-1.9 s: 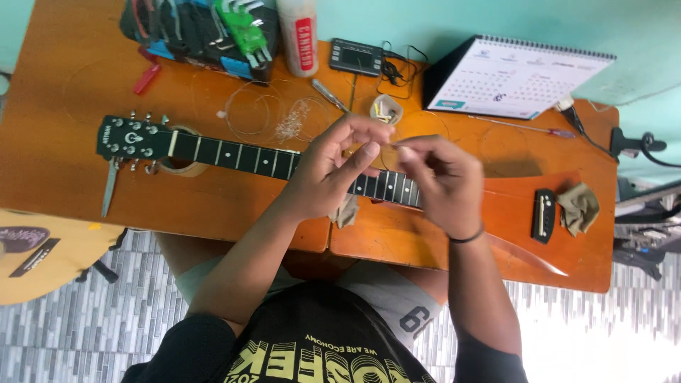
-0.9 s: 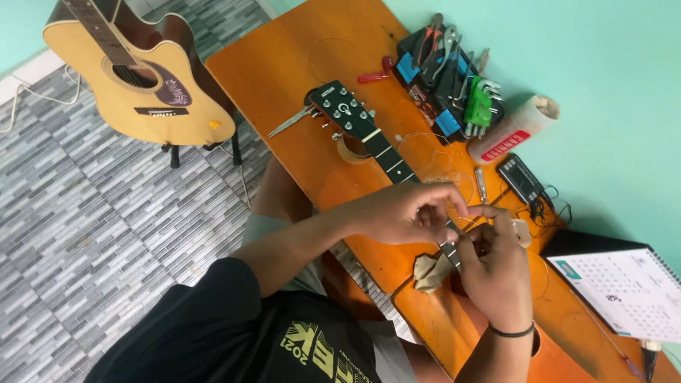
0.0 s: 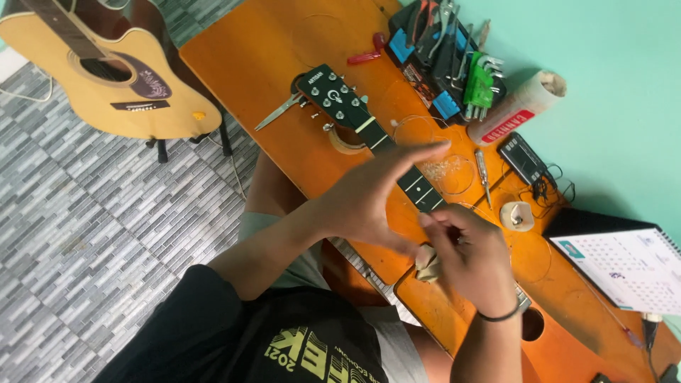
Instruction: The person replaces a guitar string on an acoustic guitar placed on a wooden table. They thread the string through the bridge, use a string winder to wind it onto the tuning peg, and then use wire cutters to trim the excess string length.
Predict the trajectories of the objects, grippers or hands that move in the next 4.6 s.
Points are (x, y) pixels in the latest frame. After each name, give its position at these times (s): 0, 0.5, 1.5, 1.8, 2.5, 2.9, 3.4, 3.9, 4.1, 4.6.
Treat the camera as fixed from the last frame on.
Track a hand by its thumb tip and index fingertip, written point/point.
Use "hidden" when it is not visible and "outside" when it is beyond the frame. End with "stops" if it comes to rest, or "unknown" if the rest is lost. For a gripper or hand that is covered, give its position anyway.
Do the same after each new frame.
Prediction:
thin guitar string: (424, 213) (424, 202) (429, 132) (572, 260) (562, 313) (566, 271) (551, 271) (547, 267) (544, 263) (544, 259)
left hand: (425, 260)/(445, 146) (411, 198)/(409, 196) unknown
right hand: (425, 222)/(429, 237) (440, 205)/(442, 201) (572, 248)/(575, 249) (611, 272)/(590, 265) (612, 340)/(611, 339) (590, 301)/(599, 294) (554, 284)/(554, 283) (551, 289)/(544, 289) (549, 284)/(544, 282) (545, 276)/(539, 276)

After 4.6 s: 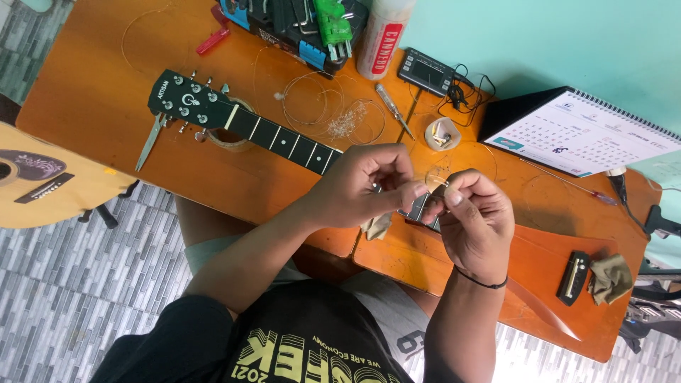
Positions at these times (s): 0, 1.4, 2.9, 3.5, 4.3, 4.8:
thin guitar string: (436, 181) (438, 163) (433, 172) (415, 188) (423, 182) (462, 178)
left hand: (421, 195)/(408, 196) (415, 171)/(412, 143) (400, 174)/(415, 172) (410, 196)/(393, 200) (409, 195)/(413, 186) (404, 166)/(398, 163)
right hand: (451, 194)/(448, 196) (459, 172)/(440, 180) (454, 175)/(437, 177) (426, 183)/(412, 186) (443, 184)/(424, 187) (502, 182)/(486, 180)

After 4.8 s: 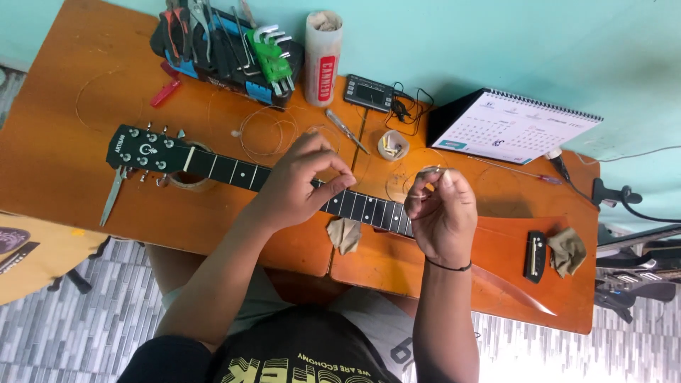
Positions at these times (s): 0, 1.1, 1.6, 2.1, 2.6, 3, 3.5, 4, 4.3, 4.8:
thin guitar string: (410, 181) (398, 183) (387, 186) (388, 196) (378, 187) (374, 185) (379, 181) (377, 180) (375, 179) (375, 193)
left hand: (354, 178)/(350, 176) (341, 166)/(363, 154) (351, 183)/(373, 169) (344, 170)/(332, 124) (373, 211)/(364, 204) (368, 208)/(364, 200) (359, 201)/(369, 196) (355, 196)/(361, 192) (356, 196)/(361, 193) (360, 207)/(366, 204)
right hand: (446, 178)/(433, 179) (431, 183)/(419, 181) (413, 182)/(402, 182) (420, 185)/(413, 184) (397, 181)/(398, 181) (394, 178)/(393, 181) (402, 182)/(399, 179) (400, 180)/(397, 180) (399, 178)/(396, 178) (393, 182)/(389, 183)

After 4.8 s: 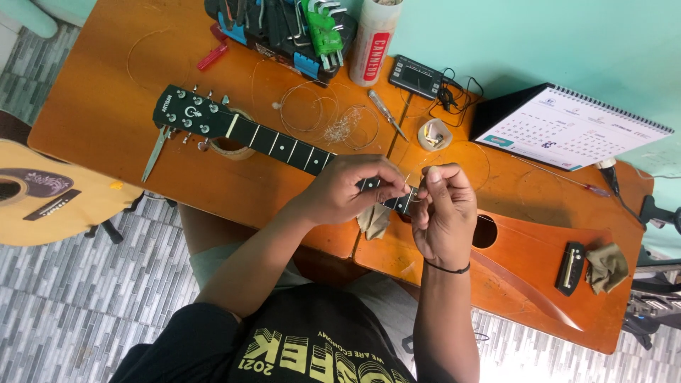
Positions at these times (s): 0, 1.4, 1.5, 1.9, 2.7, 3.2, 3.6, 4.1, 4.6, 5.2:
thin guitar string: (415, 181) (412, 178) (404, 176) (414, 168) (422, 124) (404, 135) (432, 181) (581, 246) (573, 247) (546, 236)
left hand: (400, 193)/(407, 190) (397, 173)/(401, 173) (398, 169)/(400, 165) (396, 167)/(376, 171) (321, 96)/(338, 105) (347, 104)/(363, 115) (402, 145)/(423, 144) (569, 249)/(575, 246) (590, 252)/(595, 250) (560, 232)/(554, 231)
right hand: (434, 172)/(429, 172) (432, 183)/(425, 170) (421, 192)/(410, 172) (421, 183)/(417, 181) (518, 183)/(505, 186) (430, 174)/(448, 151) (414, 205)/(428, 193) (595, 271)/(589, 270) (615, 276)/(621, 272) (594, 263)/(597, 259)

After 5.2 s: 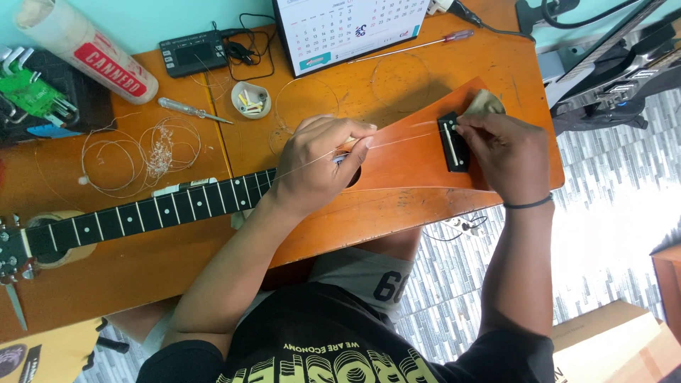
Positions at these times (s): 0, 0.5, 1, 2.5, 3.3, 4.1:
thin guitar string: (385, 140) (374, 147) (341, 159) (235, 175) (323, 140) (306, 148)
small white bridge pin: hidden hidden hidden (321, 108) (472, 128) (454, 129)
left hand: (370, 140)/(369, 140) (359, 150)/(354, 150) (322, 168)/(325, 165) (205, 182)/(226, 185) (246, 120)/(248, 121) (245, 128)/(247, 129)
right hand: (461, 128)/(459, 123) (445, 133)/(452, 131) (419, 144)/(419, 145) (328, 118)/(326, 91) (477, 137)/(479, 124) (458, 135)/(461, 127)

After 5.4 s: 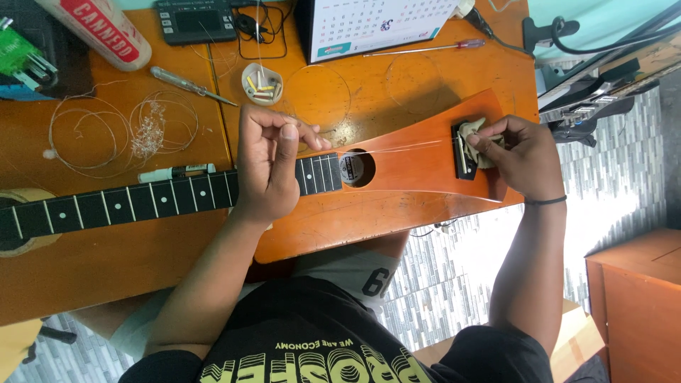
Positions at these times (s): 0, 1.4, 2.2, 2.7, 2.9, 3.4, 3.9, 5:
thin guitar string: (346, 149) outside outside (181, 198) (336, 202) (351, 190) (322, 196) (313, 186)
crumpled olive cloth: (479, 141) hidden (502, 140) stops
clear-handled tester screwdriver: (190, 86) (190, 86) (190, 86) (190, 86) (190, 86) (190, 86) (190, 86) (537, 157)
left hand: (292, 130)/(292, 130) outside outside outside (309, 218)/(304, 182) (331, 197)/(314, 206) (317, 205)/(307, 208) (304, 188)/(300, 196)
right hand: (472, 138)/(480, 142) (19, 224)/(23, 212) (31, 242)/(27, 247) (379, 174)/(373, 174) (355, 200)/(349, 196) (421, 160)/(423, 147) (300, 86)/(299, 77) (526, 152)/(536, 153)

